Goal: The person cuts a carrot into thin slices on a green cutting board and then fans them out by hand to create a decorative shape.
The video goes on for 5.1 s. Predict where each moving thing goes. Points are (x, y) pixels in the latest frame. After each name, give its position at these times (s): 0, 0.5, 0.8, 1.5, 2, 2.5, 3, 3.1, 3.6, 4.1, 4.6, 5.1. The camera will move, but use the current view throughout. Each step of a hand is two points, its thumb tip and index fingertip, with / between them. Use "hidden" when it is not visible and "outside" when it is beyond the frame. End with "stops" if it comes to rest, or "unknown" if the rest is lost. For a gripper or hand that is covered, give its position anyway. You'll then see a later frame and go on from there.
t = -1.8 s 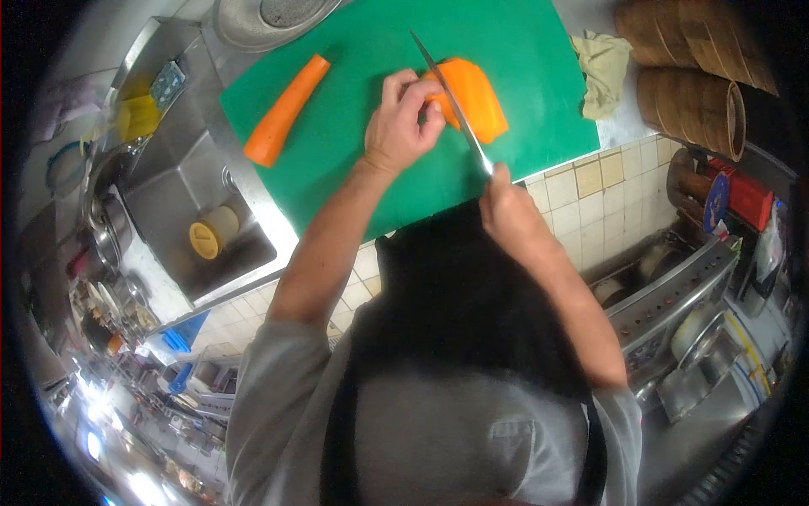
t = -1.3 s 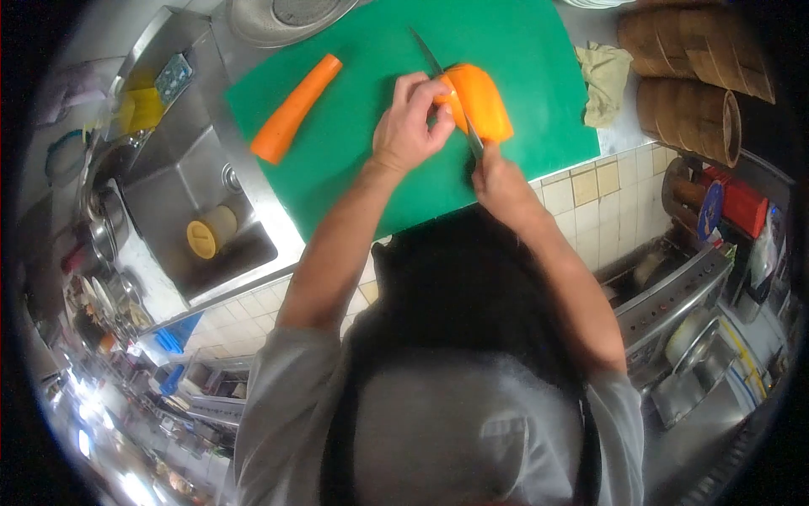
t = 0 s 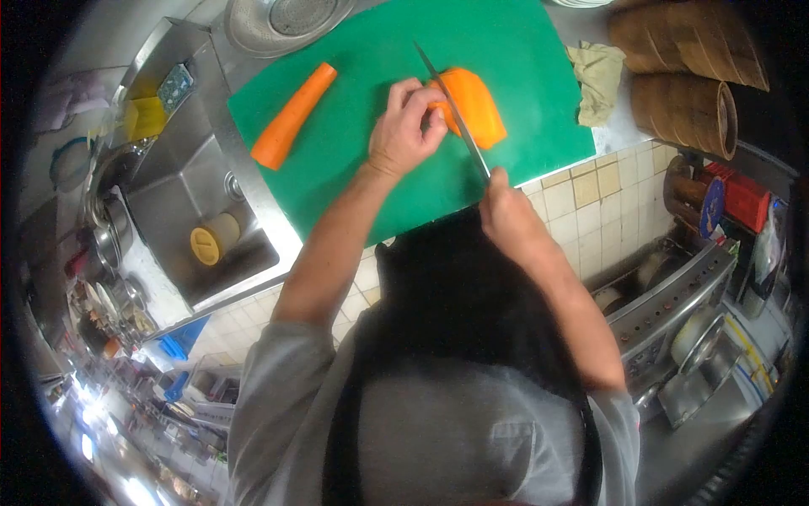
right hand: (488, 197)/(496, 190) (473, 176)/(481, 170) (489, 189)/(498, 183) (496, 207)/(505, 202) (482, 194)/(492, 185) (472, 175)/(482, 167) (493, 207)/(504, 203) (493, 207)/(505, 204) (489, 199)/(497, 192) (475, 187)/(484, 178) (477, 182)/(490, 179) (490, 187)/(498, 180)

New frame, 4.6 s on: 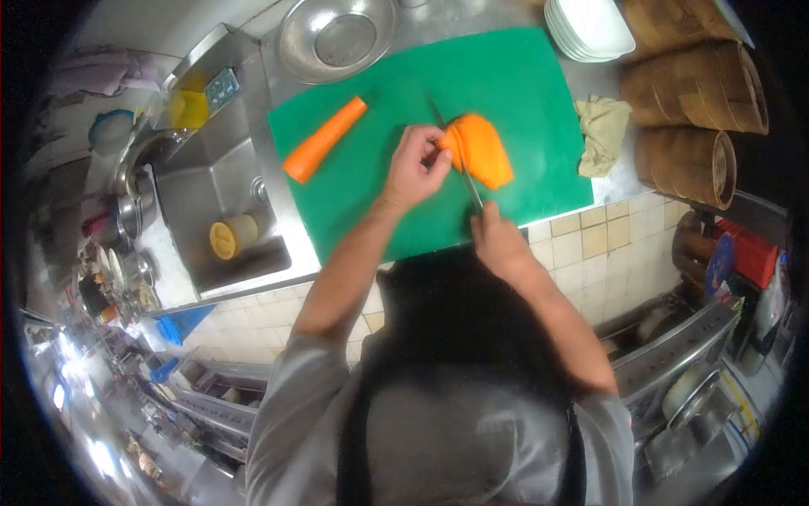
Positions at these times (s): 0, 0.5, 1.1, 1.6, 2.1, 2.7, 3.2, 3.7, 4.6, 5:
large steel chef's knife: (463, 168) (471, 171) (475, 176) (474, 182) (476, 184) (476, 185) (475, 182) (466, 167) (470, 178) (473, 181)
right hand: (476, 220)/(489, 219) (486, 226)/(495, 220) (492, 241)/(500, 234) (491, 251)/(500, 241) (493, 254)/(502, 243) (494, 257)/(504, 251) (494, 258)/(503, 250) (484, 235)/(491, 227) (485, 247)/(495, 245) (489, 251)/(498, 244)

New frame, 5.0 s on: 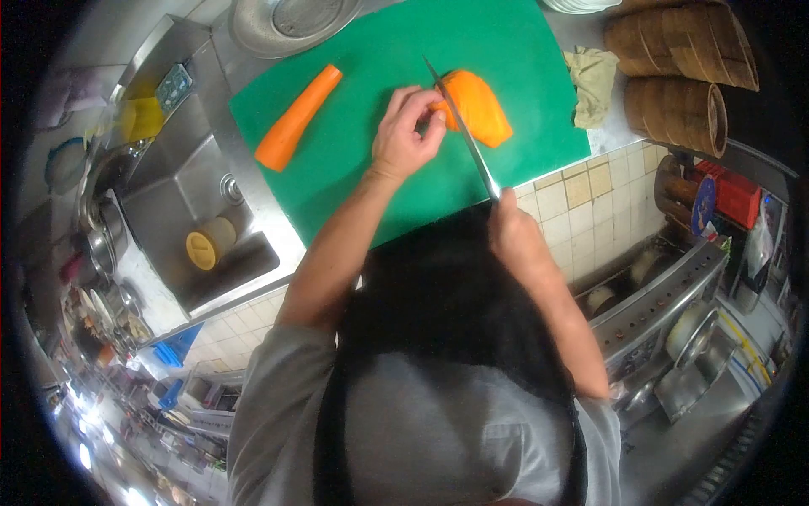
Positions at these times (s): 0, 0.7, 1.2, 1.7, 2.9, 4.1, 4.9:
large steel chef's knife: (470, 142) (459, 129) (462, 126) (469, 143) (453, 127) (468, 135) (472, 142)
right hand: (497, 215)/(505, 207) (484, 196)/(490, 185) (488, 190)/(497, 185) (496, 213)/(506, 208) (478, 189)/(485, 180) (492, 207)/(502, 202) (497, 215)/(507, 211)

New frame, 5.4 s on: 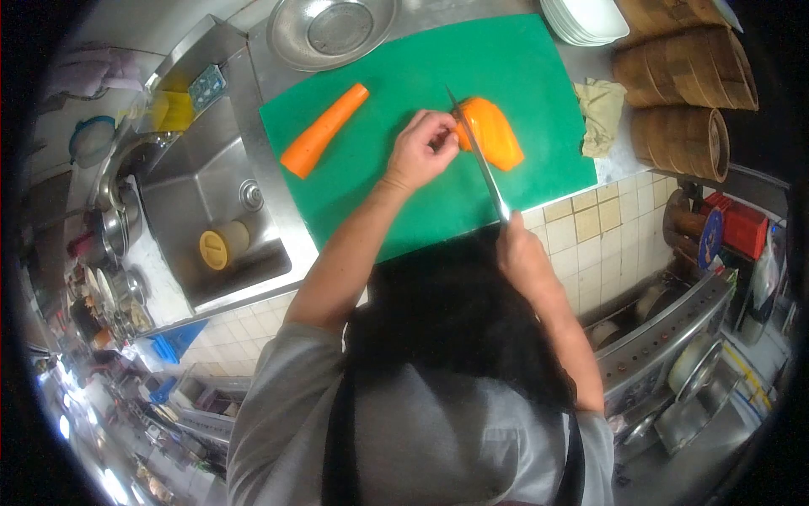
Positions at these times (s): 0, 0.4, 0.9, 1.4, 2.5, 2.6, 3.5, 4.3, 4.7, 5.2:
large steel chef's knife: (482, 162) (477, 158) (472, 154) (486, 161) (470, 156) (470, 155) (487, 160) (505, 157) stops
left hand: (453, 137)/(451, 125) (452, 136)/(450, 123) (451, 134)/(450, 124) (452, 135)/(451, 123) (454, 135)/(452, 124) (454, 136)/(451, 126) (456, 132)/(451, 117) (475, 153)/(455, 106) (477, 152)/(458, 104) (475, 141)/(451, 102)
right hand: (503, 235)/(511, 229) (497, 230)/(504, 219) (494, 216)/(501, 210) (505, 229)/(515, 227) (489, 219)/(495, 211) (489, 216)/(496, 209) (508, 227)/(517, 223) (524, 220)/(533, 216) (532, 217)/(539, 216) (532, 217)/(539, 214)

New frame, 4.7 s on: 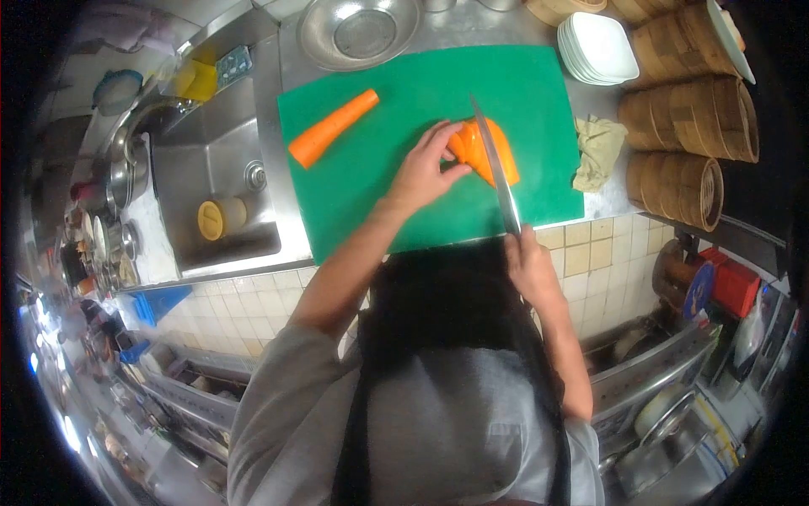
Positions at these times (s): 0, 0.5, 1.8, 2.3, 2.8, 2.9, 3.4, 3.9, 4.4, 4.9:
large steel chef's knife: (499, 177) (496, 178) (484, 186) (479, 185) (475, 183) (475, 184) (469, 179) (466, 177) (466, 185) (543, 143)
left hand: (468, 170)/(458, 122) (468, 158)/(452, 119) (452, 151)/(448, 137) (449, 152)/(446, 139) (448, 149)/(445, 139) (447, 150)/(445, 140) (447, 149)/(444, 140) (446, 148)/(445, 140) (447, 151)/(445, 142) (442, 155)/(432, 138)
right hand: (510, 238)/(518, 238) (510, 237)/(518, 236) (505, 242)/(512, 244) (501, 248)/(510, 247) (497, 250)/(506, 247) (497, 250)/(505, 247) (487, 249)/(495, 243) (479, 240)/(487, 238) (484, 239)/(493, 237) (551, 200)/(557, 193)

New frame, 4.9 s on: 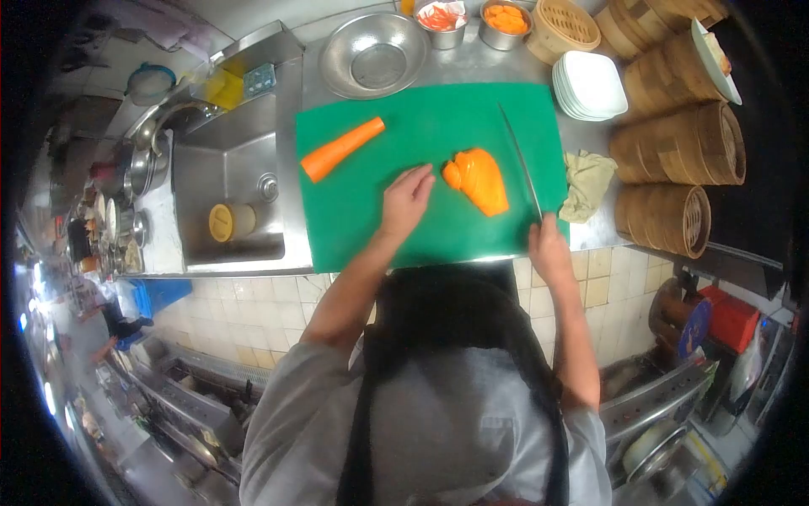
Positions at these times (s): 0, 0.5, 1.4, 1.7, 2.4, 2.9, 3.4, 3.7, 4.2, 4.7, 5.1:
large steel chef's knife: (526, 173) (521, 158) (506, 141) stops
thick carrot chunk with thin slices: (479, 180) (478, 178) (476, 174) (480, 184) (462, 188) (458, 188) (457, 190) (459, 191) (458, 193) (456, 192) (444, 187)
left hand: (435, 181)/(428, 165) (457, 189)/(452, 153) (472, 187)/(472, 146) (488, 200)/(496, 169) (463, 216)/(473, 177) (459, 223)/(473, 176) (454, 225)/(471, 176) (458, 227)/(476, 177) (453, 225)/(468, 172) (448, 227)/(461, 169) (429, 181)/(430, 135)
right hand: (535, 228)/(542, 222) (542, 221)/(548, 196) (500, 177)/(501, 157) (501, 193)/(502, 176) (484, 210)/(487, 187) (480, 212)/(483, 191) (476, 215)/(480, 191) (474, 225)/(483, 198) stops

